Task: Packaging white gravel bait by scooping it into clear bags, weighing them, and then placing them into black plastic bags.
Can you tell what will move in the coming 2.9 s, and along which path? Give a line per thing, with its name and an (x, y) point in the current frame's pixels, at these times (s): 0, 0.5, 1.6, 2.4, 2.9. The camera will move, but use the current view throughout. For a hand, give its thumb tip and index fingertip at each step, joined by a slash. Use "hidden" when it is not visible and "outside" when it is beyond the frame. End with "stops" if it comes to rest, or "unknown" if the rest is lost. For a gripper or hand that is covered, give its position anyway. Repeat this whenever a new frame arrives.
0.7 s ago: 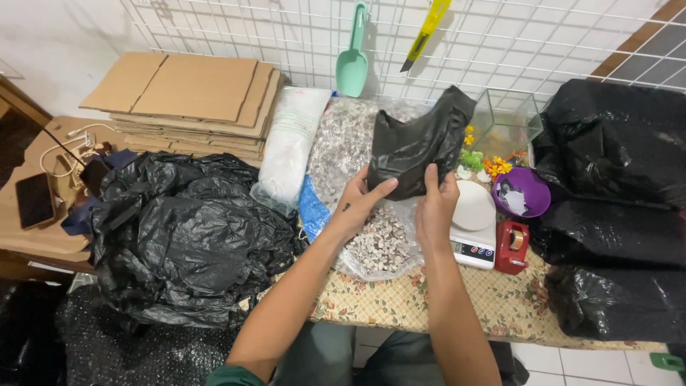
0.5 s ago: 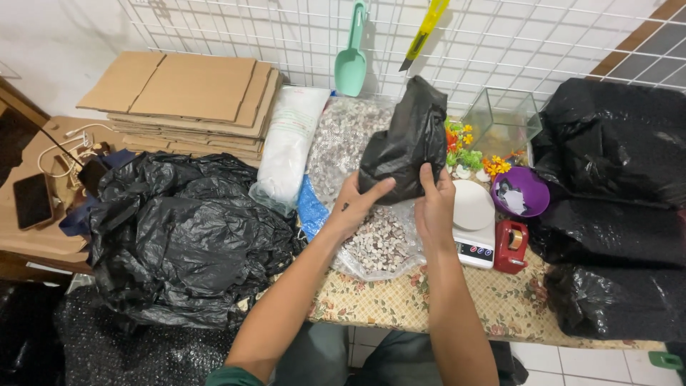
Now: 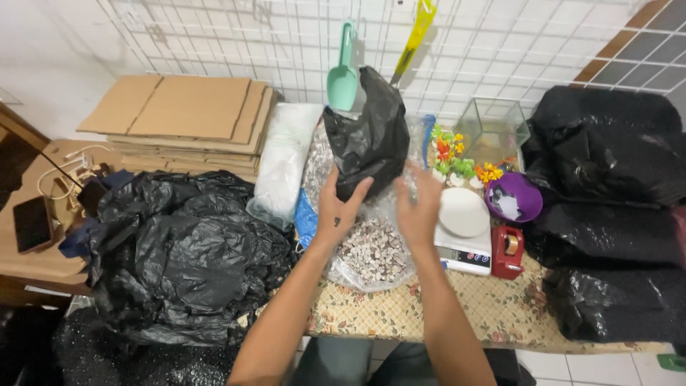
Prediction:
small filled black plastic bag: (369, 142) (367, 158) (359, 187) (362, 173) (376, 158)
left hand: (376, 181)/(359, 159) (368, 179)/(362, 157) (331, 164)/(313, 139) (365, 156)/(371, 176) (367, 182)/(374, 182)
right hand: (395, 179)/(403, 164) (366, 199)/(371, 177) (374, 209)/(367, 198) (371, 200)/(368, 183) (381, 191)/(380, 172)

